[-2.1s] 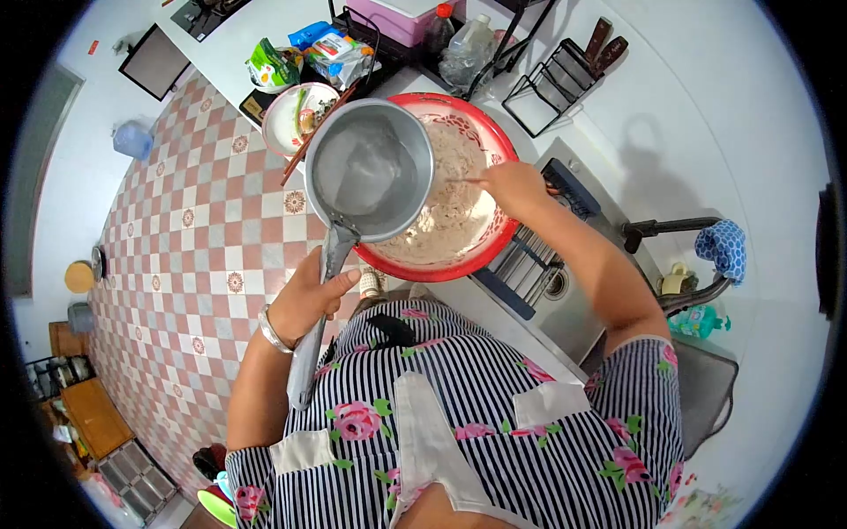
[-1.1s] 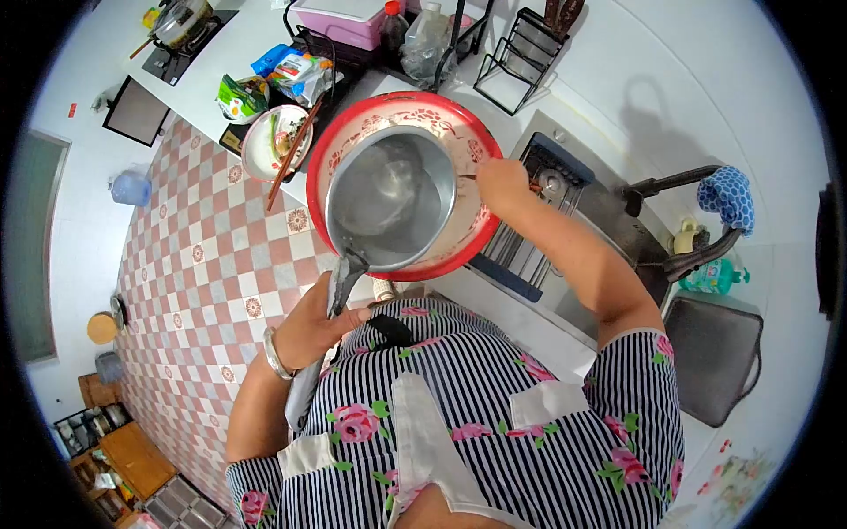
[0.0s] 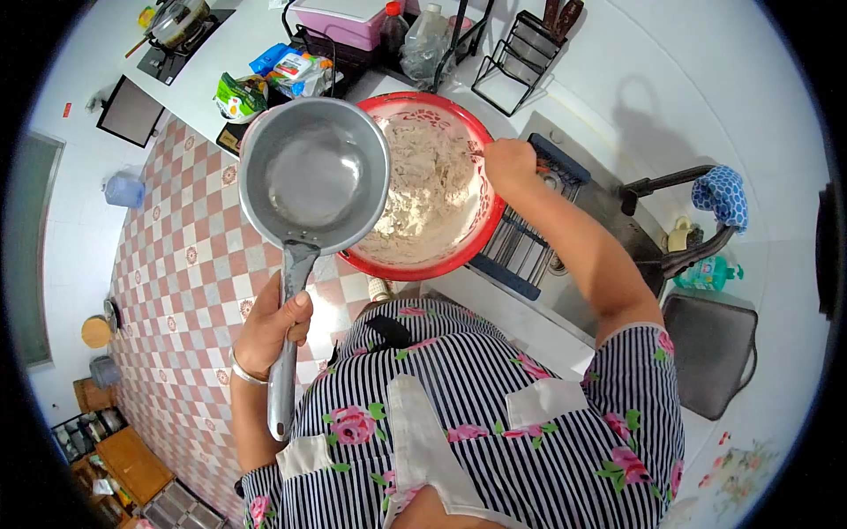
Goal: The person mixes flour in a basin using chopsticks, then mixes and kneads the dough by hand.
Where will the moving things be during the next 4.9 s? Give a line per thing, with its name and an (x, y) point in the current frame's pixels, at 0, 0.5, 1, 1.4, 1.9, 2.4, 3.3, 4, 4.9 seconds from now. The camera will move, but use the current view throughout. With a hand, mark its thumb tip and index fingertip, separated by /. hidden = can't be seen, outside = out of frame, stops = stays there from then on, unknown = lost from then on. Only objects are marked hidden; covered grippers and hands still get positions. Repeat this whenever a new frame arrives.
gray long-handled water ladle: (312, 198) (312, 199) (312, 198) (295, 197) (253, 218) (216, 253) (177, 108) (233, 68) (225, 74)
pair of brown wooden chopsticks: (479, 153) (450, 216) (463, 229) (450, 152) (417, 178) (439, 237) (405, 203) (454, 161) (468, 226)
crumbly flour dough: (416, 196) (421, 194) (422, 193) (417, 193) (406, 190) (401, 184) (404, 177) (408, 192) (416, 177)
left hand: (306, 293)/(309, 273) (305, 296)/(310, 275) (311, 297)/(314, 276) (293, 296)/(300, 273) (248, 323)/(273, 295) (225, 341)/(251, 316) (168, 133)/(181, 139) (212, 81)/(235, 95) (193, 204)/(199, 195)
right hand: (492, 165)/(493, 167) (469, 220)/(471, 219) (486, 231)/(488, 230) (471, 165)/(474, 166) (440, 188)/(443, 187) (458, 234)/(463, 234) (410, 217)/(423, 219) (463, 178)/(469, 180) (481, 239)/(481, 235)

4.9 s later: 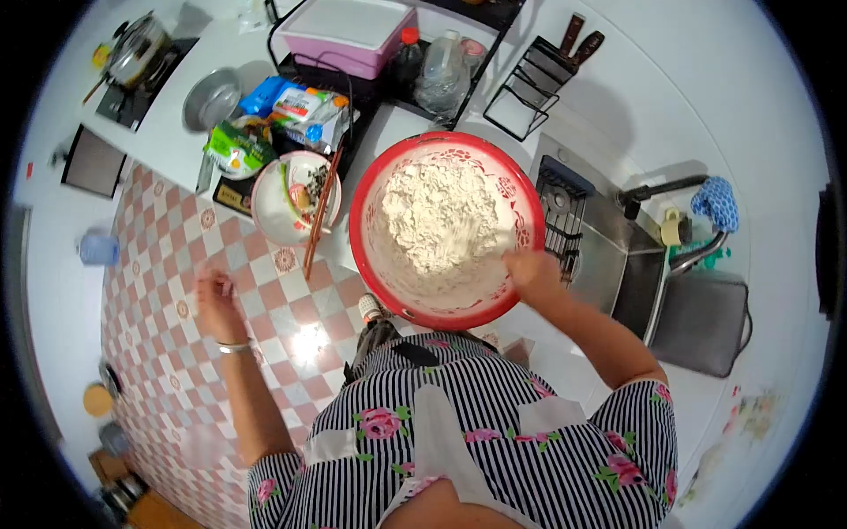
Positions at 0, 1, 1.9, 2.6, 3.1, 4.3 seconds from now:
pair of brown wooden chopsticks: (498, 257) (462, 215) (498, 279) (494, 291) (503, 258) (415, 250)
red-rimmed enamel basin: (447, 230) (452, 240) (437, 256) stops
crumbly flour dough: (441, 216) (446, 232) (442, 248) (440, 253) (437, 253) (428, 250)
left hand: (206, 277)/(209, 265) (417, 310)/(377, 288) (396, 323)/(350, 307) (380, 319)/(339, 296) (378, 317)/(332, 296) (372, 317)/(357, 292)
right hand: (513, 267)/(510, 262) (483, 218)/(485, 217) (522, 278)/(522, 275) (513, 285)/(515, 281) (518, 260)/(524, 255) (431, 252)/(438, 251)

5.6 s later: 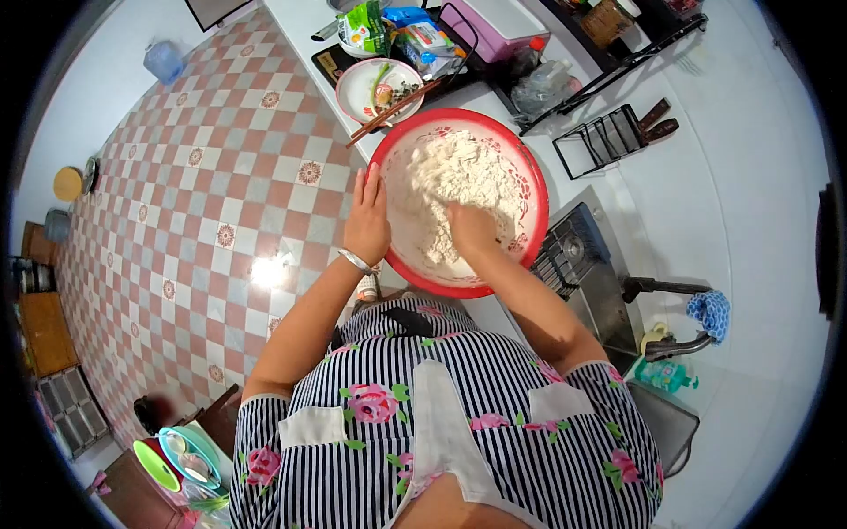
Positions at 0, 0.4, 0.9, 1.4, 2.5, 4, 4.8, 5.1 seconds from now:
pair of brown wooden chopsticks: (445, 202) (452, 253) (493, 177) (523, 196) (481, 248) (433, 224) (455, 220) (458, 223)
left hand: (375, 212)/(380, 178) (376, 213)/(381, 180) (375, 214)/(380, 177) (376, 214)/(383, 177) (375, 213)/(381, 176) (430, 247)/(438, 245) (449, 241)/(453, 244) (451, 247)/(456, 248)
right hand: (454, 213)/(456, 217) (466, 258)/(471, 261) (503, 192)/(507, 196) (535, 208)/(535, 212) (489, 257)/(492, 257) (478, 184)/(486, 185) (471, 195)/(455, 201) (480, 187)/(463, 196)

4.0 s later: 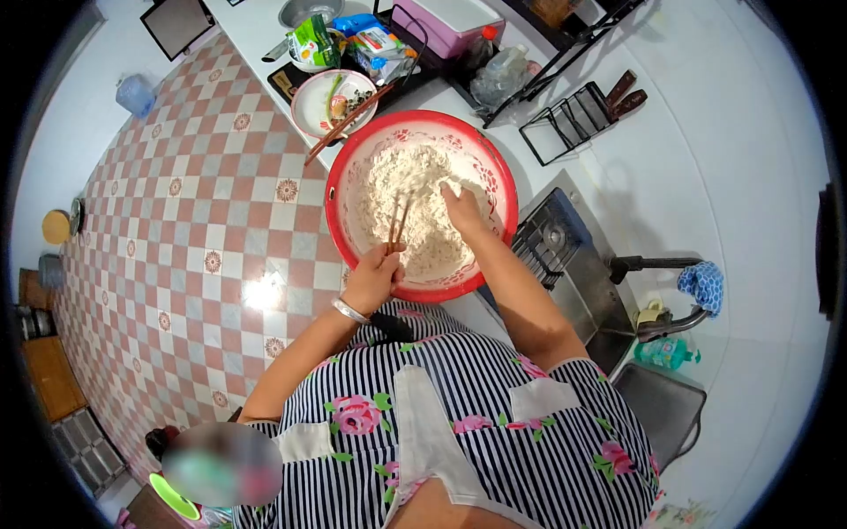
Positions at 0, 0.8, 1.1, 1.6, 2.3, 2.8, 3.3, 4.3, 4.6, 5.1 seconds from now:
pair of brown wooden chopsticks: (396, 230) (419, 223) (423, 226) (423, 222) (421, 224) (418, 206) (420, 212) (425, 206) (435, 214) (316, 130)
left hand: (395, 254)/(404, 251) (415, 246)/(420, 248) (418, 251)/(424, 252) (417, 249)/(422, 251) (405, 242)/(420, 247) (419, 245)/(426, 256) (411, 247)/(411, 260) (417, 240)/(417, 253) (422, 255)/(410, 266) (297, 180)/(292, 181)
right hand: (440, 184)/(451, 183) (434, 196)/(420, 203) (443, 186)/(428, 198) (446, 186)/(431, 197) (446, 185)/(434, 186) (423, 202)/(410, 211) (427, 197)/(419, 210) (438, 197)/(417, 208) (447, 191)/(431, 207) (467, 183)/(461, 191)

